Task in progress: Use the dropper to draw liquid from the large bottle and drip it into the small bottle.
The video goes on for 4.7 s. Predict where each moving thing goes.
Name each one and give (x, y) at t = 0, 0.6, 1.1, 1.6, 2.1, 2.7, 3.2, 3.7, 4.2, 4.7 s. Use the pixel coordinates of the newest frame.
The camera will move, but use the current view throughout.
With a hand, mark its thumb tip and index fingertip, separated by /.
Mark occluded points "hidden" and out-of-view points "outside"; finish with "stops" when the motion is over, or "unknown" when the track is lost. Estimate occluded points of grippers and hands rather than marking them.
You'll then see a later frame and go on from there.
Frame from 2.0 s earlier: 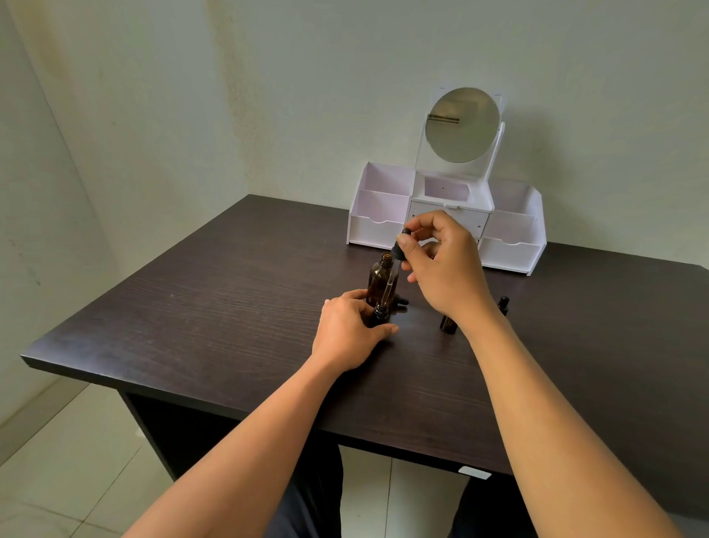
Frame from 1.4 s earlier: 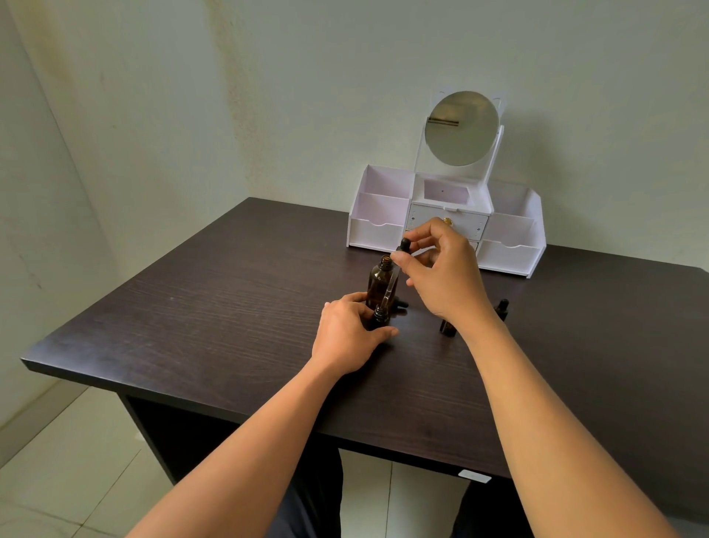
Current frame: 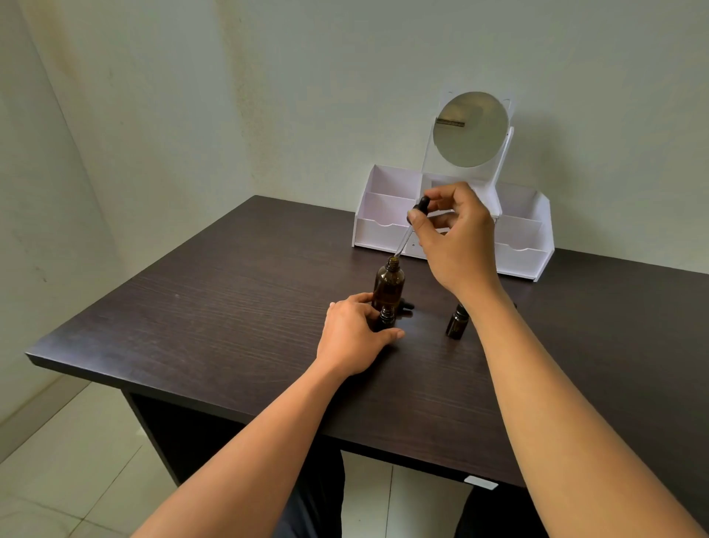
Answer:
large glass dropper with black bulb: (413, 223) (394, 253) (393, 262) (393, 265) (393, 265) (394, 254) (425, 205) (408, 255) (413, 267) (409, 265)
right hand: (413, 209)/(424, 196) (397, 231)/(398, 230) (394, 241)/(394, 241) (394, 245)/(394, 248) (393, 244)/(395, 245) (400, 231)/(401, 231) (438, 176)/(437, 176) (419, 228)/(417, 228) (424, 244)/(424, 245) (416, 243)/(417, 230)

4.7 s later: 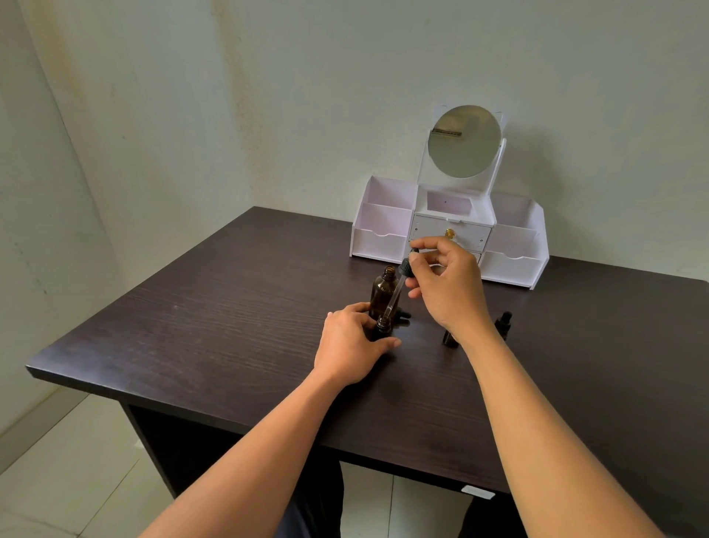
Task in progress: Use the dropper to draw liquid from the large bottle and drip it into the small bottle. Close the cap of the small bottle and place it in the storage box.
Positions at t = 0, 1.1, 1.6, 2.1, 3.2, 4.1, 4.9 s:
large glass dropper with black bulb: (404, 275) (413, 221) (391, 264) (391, 272) stops
small black dropper cap: (403, 315) (403, 315) (403, 315) (402, 314) (390, 297) (387, 312) (384, 317)
right hand: (411, 254)/(412, 241) (415, 205)/(426, 191) (390, 246)/(394, 224) (404, 319)/(398, 300) (389, 282)/(388, 275) (389, 295)/(386, 289) (388, 321)/(375, 301)

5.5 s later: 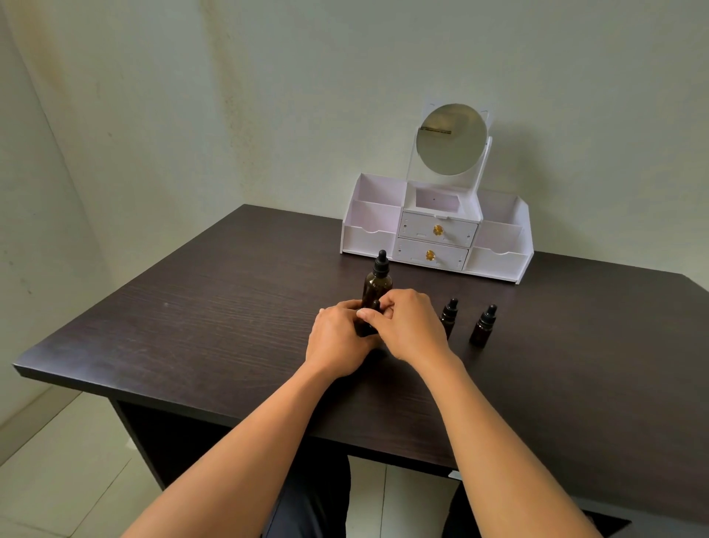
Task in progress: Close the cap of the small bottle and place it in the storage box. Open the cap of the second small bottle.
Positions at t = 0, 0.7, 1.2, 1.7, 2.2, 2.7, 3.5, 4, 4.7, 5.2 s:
small amber bottle: (366, 327) (425, 283) (461, 198) (458, 199) (456, 203) (459, 210) stops
small black dropper cap: (374, 308) (439, 261) (477, 175) (470, 182) (465, 188) (461, 202) stops
small amber bottle: (445, 325) (445, 325) (445, 325) (445, 325) (445, 325) (445, 325) (445, 327) (382, 333) (368, 332) (370, 332)
small black dropper cap: (451, 307) (451, 307) (451, 307) (451, 307) (451, 307) (451, 307) (452, 305) (391, 314) (371, 309) (370, 308)
left hand: (381, 334)/(378, 314) (387, 325)/(355, 303) (383, 310)/(364, 291) (383, 307)/(363, 287) (384, 307)/(364, 285) (384, 307)/(364, 285) (383, 312)/(364, 292) (385, 333)/(362, 322) (378, 330)/(370, 321) (379, 332)/(367, 318)
right hand: (360, 307)/(374, 310) (425, 258)/(433, 259) (473, 181)/(474, 171) (470, 188)/(470, 178) (464, 193)/(458, 191) (471, 198)/(466, 185) (441, 309)/(440, 295) (381, 307)/(387, 305) (368, 310)/(360, 302) (370, 309)/(355, 277)

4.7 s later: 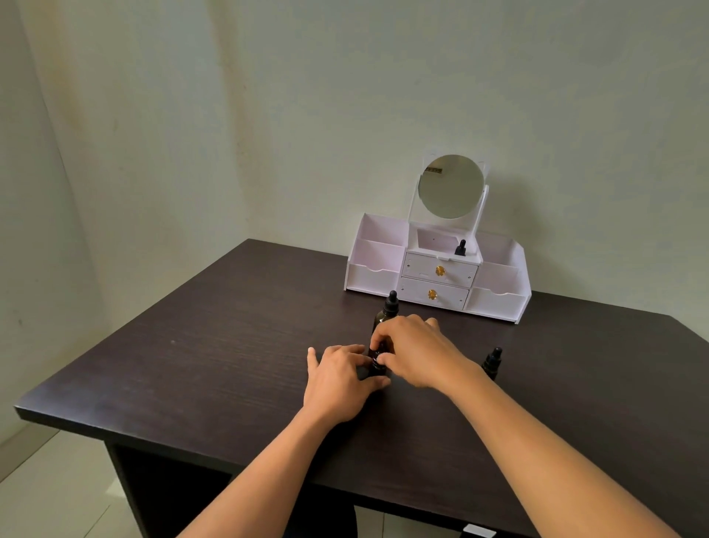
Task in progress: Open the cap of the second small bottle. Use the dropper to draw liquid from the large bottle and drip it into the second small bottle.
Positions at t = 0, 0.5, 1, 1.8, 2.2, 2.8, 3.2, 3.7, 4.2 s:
small black dropper cap: (381, 351) (381, 350) (382, 349) (416, 337) (408, 352) stops
right hand: (378, 351)/(370, 342) (381, 350)/(366, 318) (391, 339)/(368, 332) (421, 334)/(419, 332) (413, 354)/(412, 342) (401, 297)/(401, 293) (391, 291)/(391, 293) stops

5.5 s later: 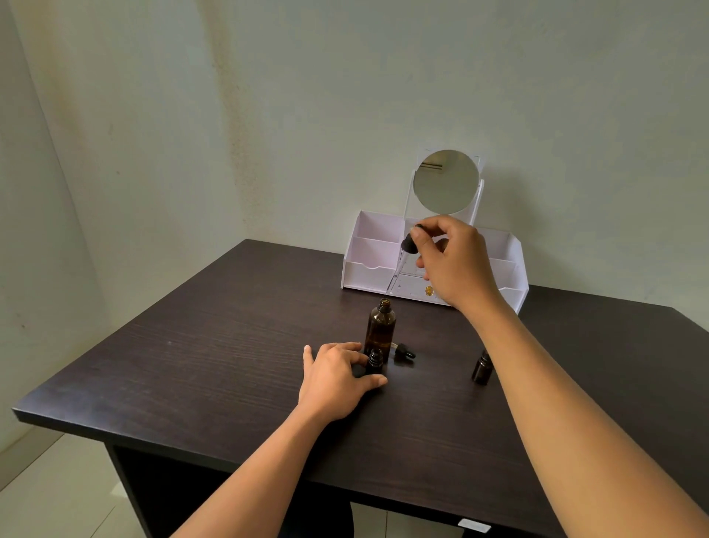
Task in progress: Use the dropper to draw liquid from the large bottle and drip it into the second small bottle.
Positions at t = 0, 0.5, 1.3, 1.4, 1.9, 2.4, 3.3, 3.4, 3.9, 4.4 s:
large glass dropper with black bulb: (407, 252) (402, 284) (397, 314) (397, 314) (395, 313) (392, 317) (406, 264) (405, 263) (401, 259) (387, 299)
right hand: (415, 227)/(412, 230) (412, 260)/(413, 251) (408, 293)/(409, 289) (408, 293)/(409, 289) (400, 292)/(406, 289) (392, 298)/(399, 299) (404, 251)/(416, 245) (403, 249)/(414, 242) (399, 246)/(409, 238) (387, 281)/(385, 282)

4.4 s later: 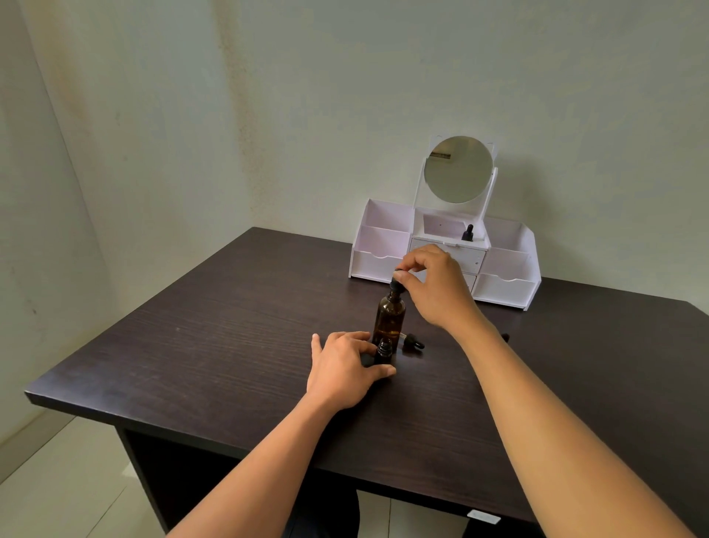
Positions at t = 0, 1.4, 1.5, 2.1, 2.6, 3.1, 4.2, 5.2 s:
large glass dropper with black bulb: (397, 288) (394, 295) (394, 296) (397, 276) (437, 241) (419, 300) (409, 306) (410, 287)
right hand: (397, 271)/(395, 272) (395, 273)/(395, 278) (391, 272)/(393, 273) (400, 253)/(397, 255) (455, 218)/(450, 213) (434, 279)/(439, 276) (409, 291)/(422, 286) (409, 275)/(418, 260)

